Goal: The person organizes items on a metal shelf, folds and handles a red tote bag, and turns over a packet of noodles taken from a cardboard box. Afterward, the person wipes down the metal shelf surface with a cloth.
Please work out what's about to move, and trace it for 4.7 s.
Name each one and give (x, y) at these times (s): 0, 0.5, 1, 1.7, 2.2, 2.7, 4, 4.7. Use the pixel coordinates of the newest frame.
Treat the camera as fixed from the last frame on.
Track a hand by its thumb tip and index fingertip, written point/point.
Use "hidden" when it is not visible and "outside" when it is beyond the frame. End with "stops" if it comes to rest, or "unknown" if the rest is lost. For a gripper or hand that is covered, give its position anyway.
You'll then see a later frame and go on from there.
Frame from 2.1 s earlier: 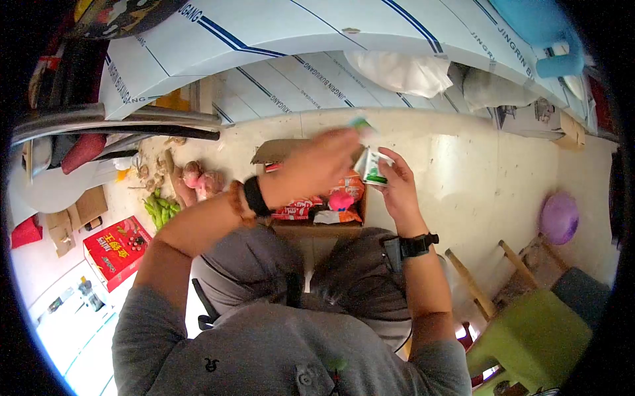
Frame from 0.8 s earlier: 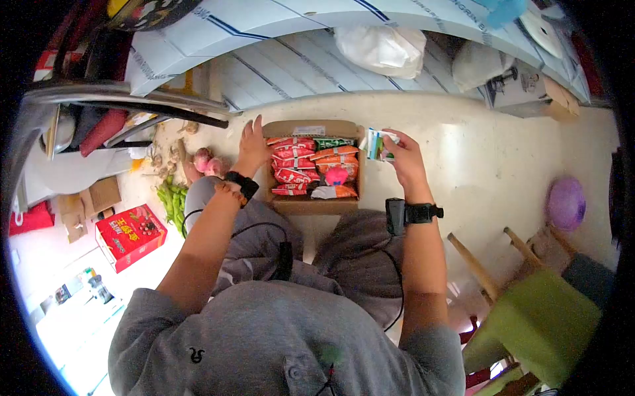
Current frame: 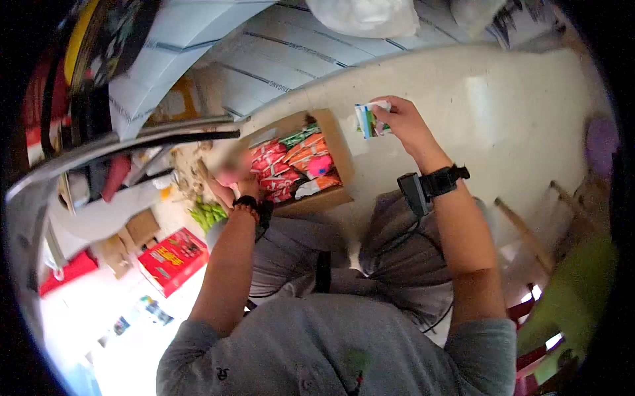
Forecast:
small green and white packets: (372, 119) (348, 108) (347, 118) (446, 123) hidden hidden hidden hidden
left hand: (255, 175)/(250, 174) (250, 125)/(242, 119) (357, 122)/(349, 97) (460, 128)/(456, 90) (535, 258)/(538, 230) (511, 239)/(518, 215) (438, 227)/(456, 190) (202, 220)/(179, 197)
right hand: (372, 109)/(368, 105) (361, 96)/(359, 95) (359, 104)/(363, 96) (491, 149)/(497, 124) unknown

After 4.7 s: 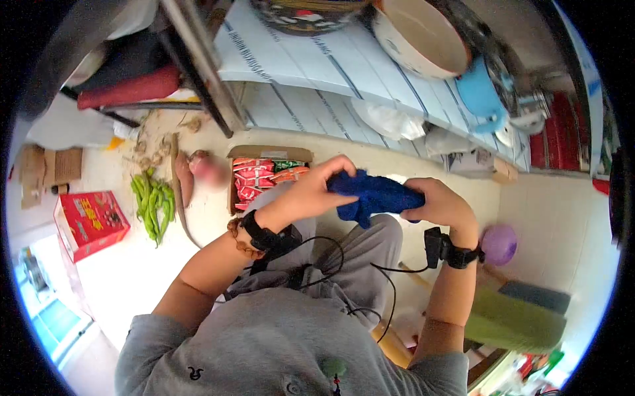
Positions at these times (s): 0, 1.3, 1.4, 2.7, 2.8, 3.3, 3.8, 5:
cardboard box of noodle packets: (266, 178) (278, 185) (277, 185) (262, 176) stops
dark blue cloth: (375, 196) (332, 138) (331, 138) (294, 107) (287, 107) (270, 113) (315, 114) (293, 114)
left hand: (354, 198)/(353, 179) (280, 156)/(268, 142) (277, 160)/(263, 145) (222, 83)/(203, 70) (221, 82)/(202, 70) (221, 82)/(201, 70) (222, 89)/(207, 82) (220, 90)/(207, 83)
right hand: (404, 215)/(405, 196) (332, 130)/(345, 115) (334, 129)/(347, 113) (283, 107)/(282, 89) (273, 107)/(272, 87) (255, 120)/(241, 112) (321, 100)/(328, 86) (253, 91)/(246, 81)

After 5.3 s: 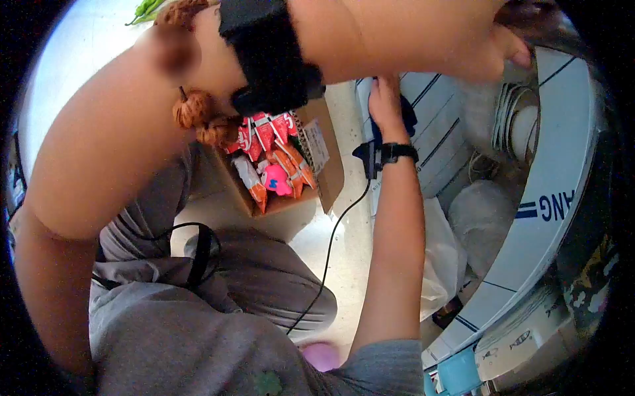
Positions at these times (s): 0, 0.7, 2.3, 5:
dark blue cloth: (397, 117) (368, 80) (382, 77) hidden
right hand: (376, 80)/(376, 55) (444, 33)/(448, 24) (410, 67)/(414, 50) unknown

